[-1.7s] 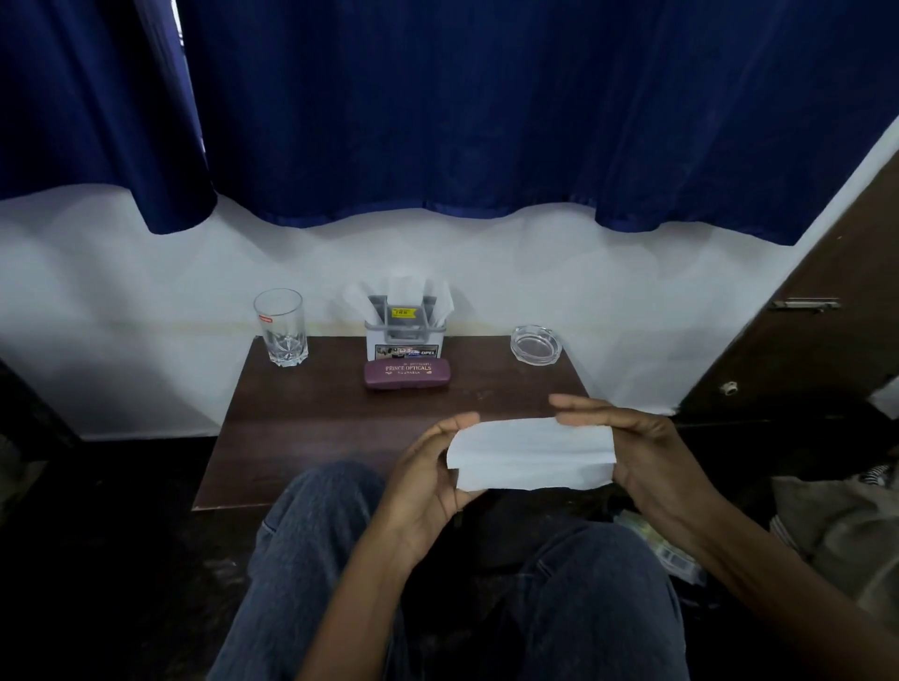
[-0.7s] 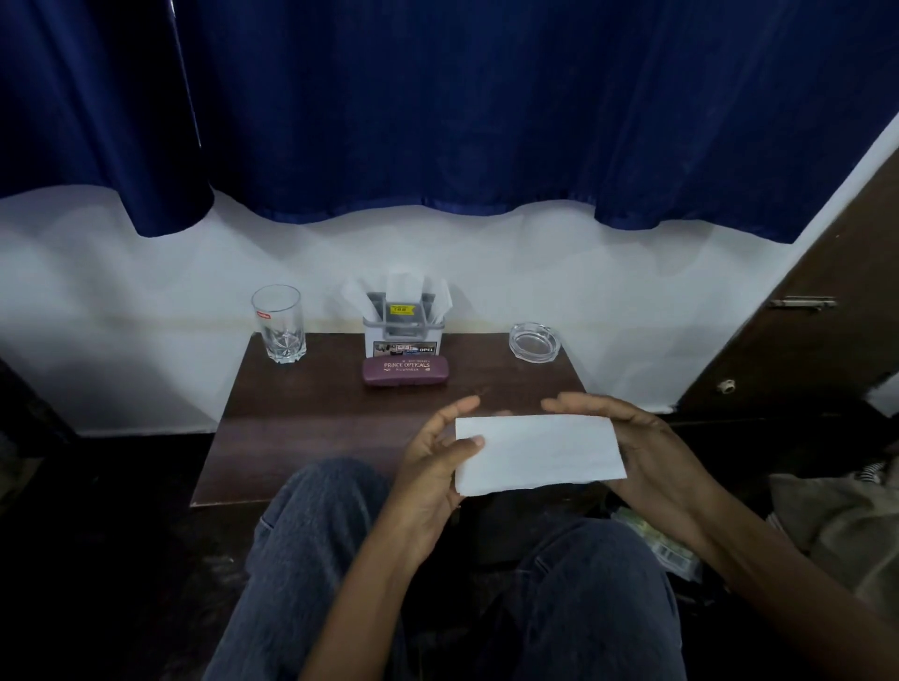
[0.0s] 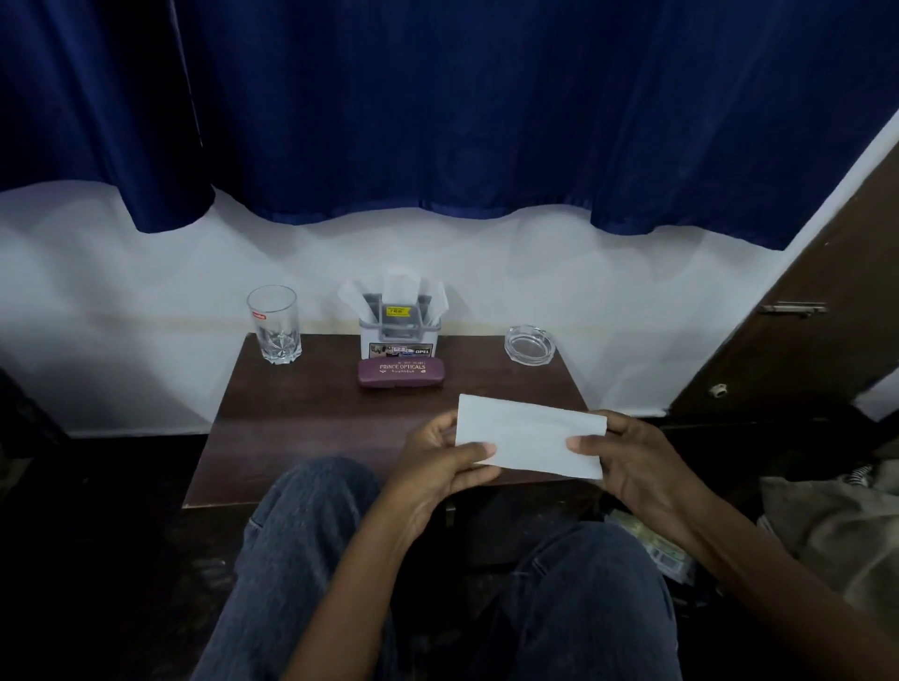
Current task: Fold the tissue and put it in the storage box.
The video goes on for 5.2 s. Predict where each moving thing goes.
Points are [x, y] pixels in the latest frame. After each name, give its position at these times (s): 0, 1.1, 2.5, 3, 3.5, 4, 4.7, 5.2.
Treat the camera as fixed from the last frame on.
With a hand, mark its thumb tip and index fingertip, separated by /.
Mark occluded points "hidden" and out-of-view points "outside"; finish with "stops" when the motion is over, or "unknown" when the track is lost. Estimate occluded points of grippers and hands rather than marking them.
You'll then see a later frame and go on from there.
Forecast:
white paper tissue: [531, 437] [449, 291] [390, 302] [391, 304] [397, 301] stops
left hand: [495, 449]/[488, 414] [383, 338]/[392, 329] [378, 338]/[387, 330] [372, 339]/[378, 332] [375, 317]/[358, 296] [377, 318]/[363, 290] [374, 320]/[361, 292] [317, 311]/[292, 280]
right hand: [563, 447]/[559, 420] [477, 292]/[476, 284] [410, 285]/[394, 281] [413, 291]/[400, 287] [429, 303]/[445, 314] [432, 288]/[446, 276] [427, 266]/[423, 273] [421, 264]/[420, 260]

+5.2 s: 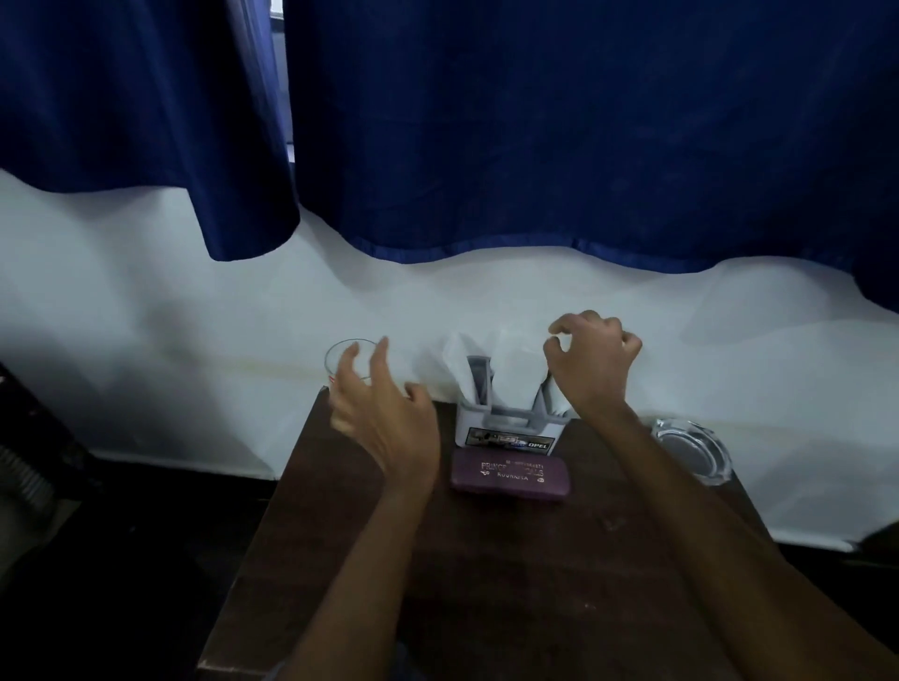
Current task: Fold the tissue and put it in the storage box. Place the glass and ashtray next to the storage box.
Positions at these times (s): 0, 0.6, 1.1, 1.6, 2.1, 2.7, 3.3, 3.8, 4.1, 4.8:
clear drinking glass: [351, 369] [356, 386] [482, 402] [654, 495] [714, 422] [709, 424] [711, 426] [711, 426] [711, 426] [648, 419]
round glass ashtray: [692, 451] [692, 451] [692, 451] [692, 451] [692, 451] [692, 451] [692, 451] [692, 452] [692, 453] [633, 444]
left hand: [411, 386]/[383, 342] [377, 394]/[357, 380] [494, 422]/[471, 397] [644, 521]/[636, 439] [568, 468]/[586, 465] [558, 456]/[577, 451] [533, 447]/[556, 443] [453, 451]/[425, 428] [467, 452]/[442, 421] [461, 434]/[462, 409]
right hand: [559, 332]/[555, 325] [560, 506]/[541, 498] [584, 515]/[594, 492] [598, 515]/[642, 477] [676, 435]/[734, 428] [666, 436]/[720, 438] [697, 458]/[768, 430] [712, 471]/[708, 480] [714, 470]/[708, 473] [653, 461]/[656, 458]

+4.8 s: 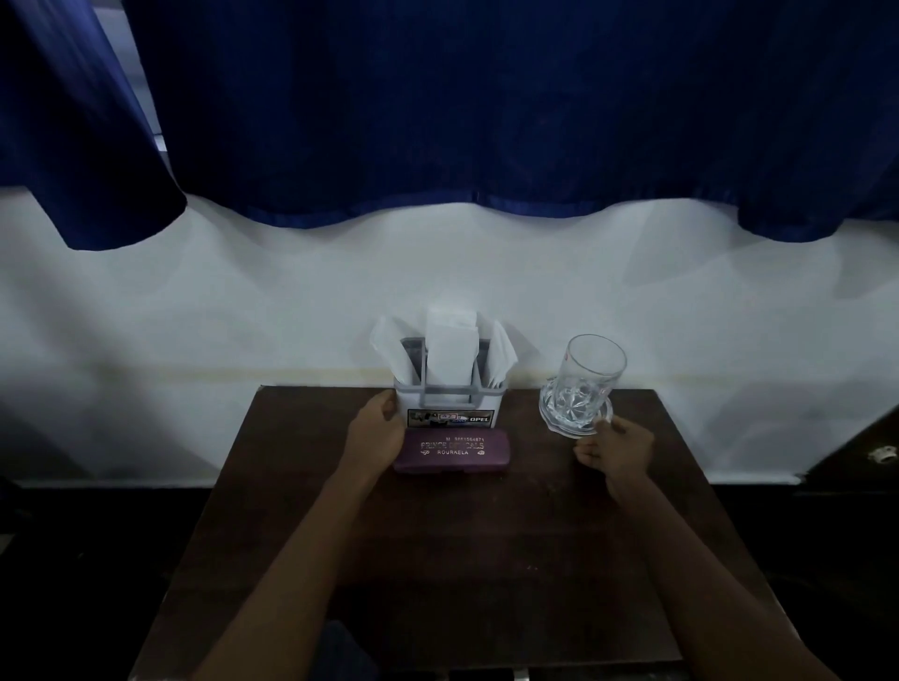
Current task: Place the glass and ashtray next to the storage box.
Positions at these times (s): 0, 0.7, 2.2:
clear drinking glass: [586, 381] [561, 377] [539, 373]
round glass ashtray: [575, 407] [551, 404] [534, 406]
left hand: [397, 416]/[399, 392] [391, 412]/[403, 392] [404, 452]/[400, 446]
right hand: [594, 421]/[599, 418] [570, 419]/[570, 419] [503, 448]/[506, 450]

